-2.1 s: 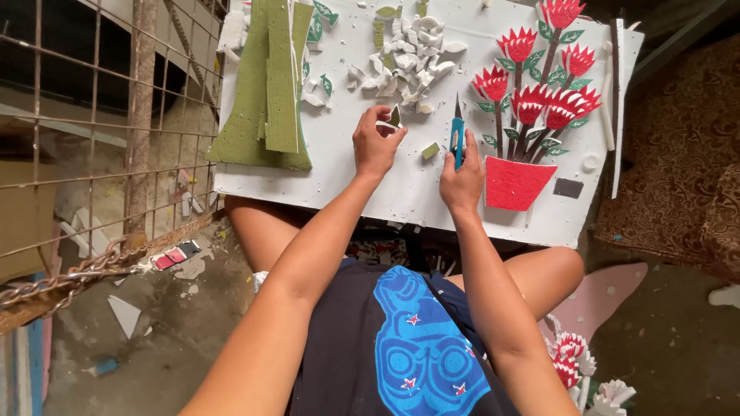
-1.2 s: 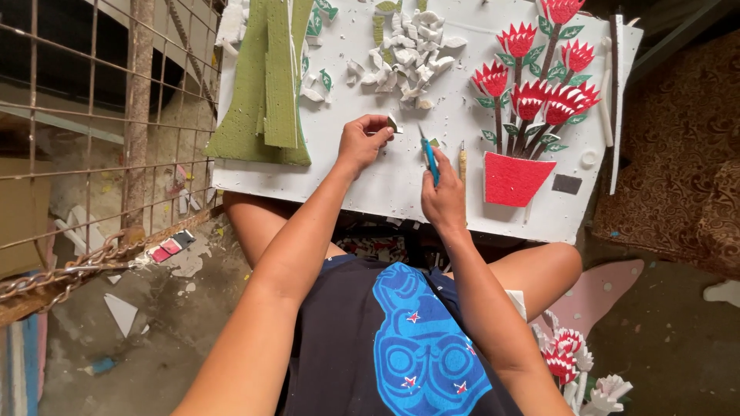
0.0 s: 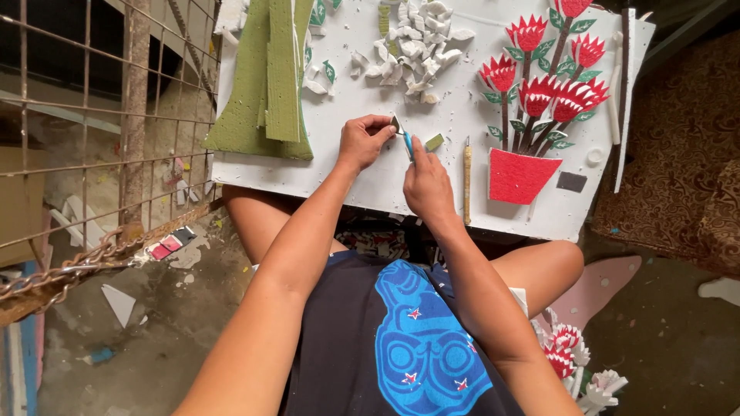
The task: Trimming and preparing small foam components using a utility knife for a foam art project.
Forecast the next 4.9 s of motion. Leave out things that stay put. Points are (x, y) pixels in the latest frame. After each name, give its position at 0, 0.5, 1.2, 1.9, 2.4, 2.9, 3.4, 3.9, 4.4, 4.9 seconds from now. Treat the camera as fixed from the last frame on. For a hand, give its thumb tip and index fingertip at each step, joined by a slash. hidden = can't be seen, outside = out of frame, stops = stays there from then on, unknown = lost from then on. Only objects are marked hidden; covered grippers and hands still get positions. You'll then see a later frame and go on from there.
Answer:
blue utility knife: (408, 143) (410, 147) (403, 143) (410, 152) (437, 164) (429, 175) (413, 160) (405, 160) (403, 164) (413, 172)
left hand: (395, 129)/(393, 120) (388, 129)/(387, 119) (389, 127)/(389, 119) (390, 128)/(391, 121) (373, 125)/(389, 117) (381, 132)/(389, 131) (379, 133)/(387, 133) (381, 134)/(385, 136) (381, 134)/(384, 137) (389, 139)/(387, 137)
right hand: (415, 166)/(414, 138) (415, 174)/(417, 143) (411, 171)/(409, 140) (421, 173)/(413, 151) (441, 184)/(439, 158) (436, 194)/(430, 169) (418, 182)/(417, 154) (410, 184)/(410, 157) (406, 187)/(408, 161) (417, 192)/(418, 165)

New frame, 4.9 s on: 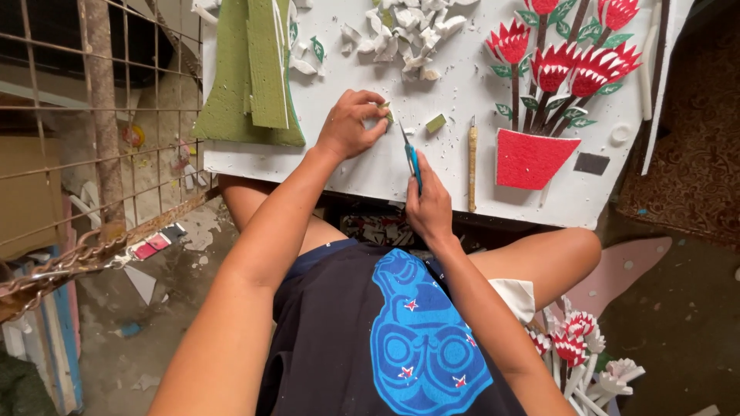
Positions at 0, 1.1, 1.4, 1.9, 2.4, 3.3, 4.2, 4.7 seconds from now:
blue utility knife: (412, 157) (402, 152) (411, 166) (403, 151) (402, 153) (402, 152) (397, 169) (431, 153)
left hand: (386, 121)/(384, 118) (386, 119)/(386, 115) (386, 118)/(385, 114) (385, 118)/(386, 114) (385, 118)/(385, 115) (386, 120)/(386, 115) (368, 113)/(372, 104) (383, 122)/(378, 110)
right hand: (415, 179)/(417, 149) (408, 178)/(407, 151) (415, 189)/(418, 160) (407, 175)/(409, 146) (406, 177)/(407, 146) (406, 176)/(408, 147) (395, 189)/(393, 171) (428, 175)/(433, 155)

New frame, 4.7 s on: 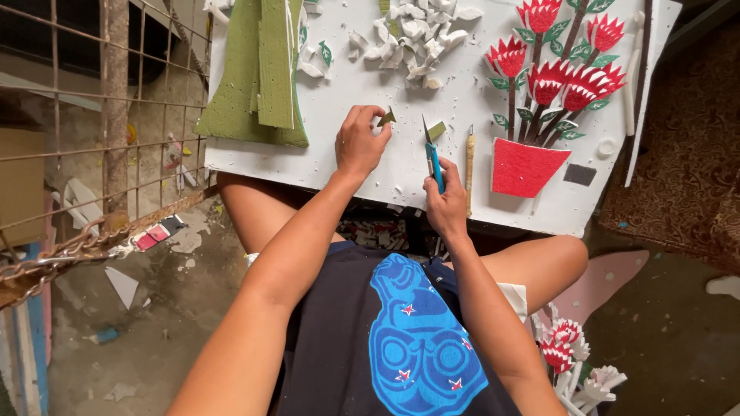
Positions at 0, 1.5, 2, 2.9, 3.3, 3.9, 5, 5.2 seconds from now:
blue utility knife: (432, 159) (424, 155) (410, 151) (416, 147) (422, 151) (405, 150) stops
small green and white foam leaf: (387, 118) (384, 120) (385, 120) (384, 114) (382, 112) (398, 160) (385, 139) (386, 137)
wooden-handled carving tool: (469, 170) (469, 170) (469, 170) (469, 170) (469, 170) (470, 150) (420, 156) (407, 143)
left hand: (387, 128)/(383, 117) (381, 125)/(380, 115) (375, 113)/(379, 101) (383, 124)/(382, 109) (382, 121)/(380, 107) (396, 162)/(408, 150) (381, 138)/(386, 129) (382, 134)/(384, 129)
right hand: (429, 180)/(434, 162) (432, 177)/(434, 148) (417, 173)/(418, 144) (423, 173)/(428, 144) (425, 174)/(434, 149) (471, 165)/(486, 134) (425, 159)/(421, 145) (410, 142)/(406, 137)

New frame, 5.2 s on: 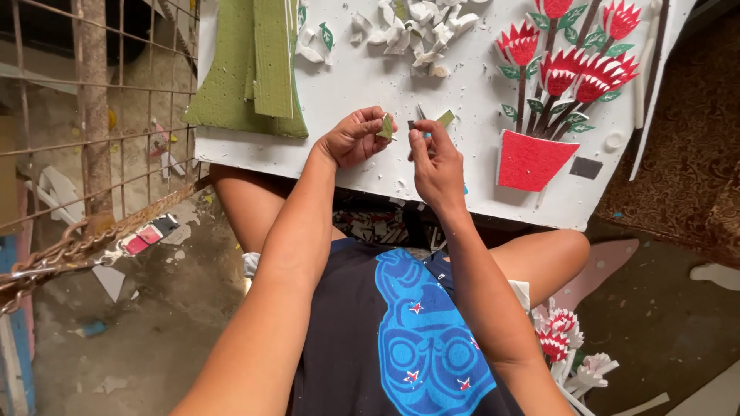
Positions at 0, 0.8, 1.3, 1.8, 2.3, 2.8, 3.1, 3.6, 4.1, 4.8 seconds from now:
wooden-handled carving tool: (415, 136) (425, 156) (419, 154) (420, 153) (419, 153) (420, 153) (419, 155) (420, 156) (419, 158) (413, 147)
right hand: (416, 134)/(411, 128) (395, 123)/(390, 125) (396, 123)/(391, 124) (395, 124)/(391, 126) (394, 127)/(392, 128) (393, 129)/(391, 130) (394, 131)/(390, 133) (393, 134)/(391, 135) (394, 136)/(390, 138) (393, 121)/(388, 124)

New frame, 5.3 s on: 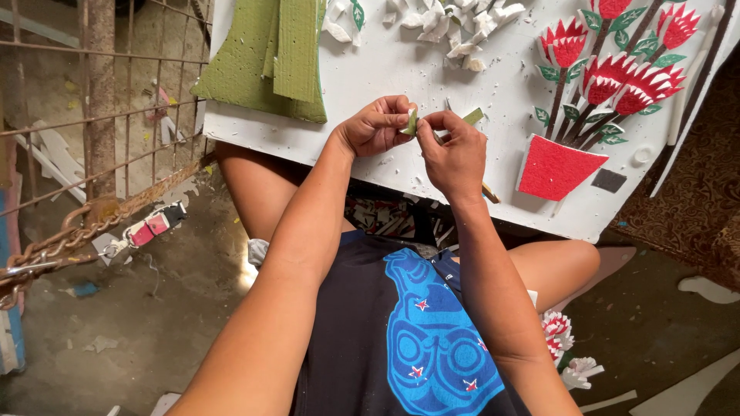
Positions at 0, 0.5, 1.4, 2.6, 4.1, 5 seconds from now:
wooden-handled carving tool: (456, 159) (462, 166) (439, 119) (430, 120) (429, 124) (428, 126)
right hand: (423, 124)/(420, 127) (433, 129)/(427, 130) (438, 115)/(433, 120) (429, 115)/(427, 118) (429, 124)/(426, 124) (429, 128)/(426, 129)

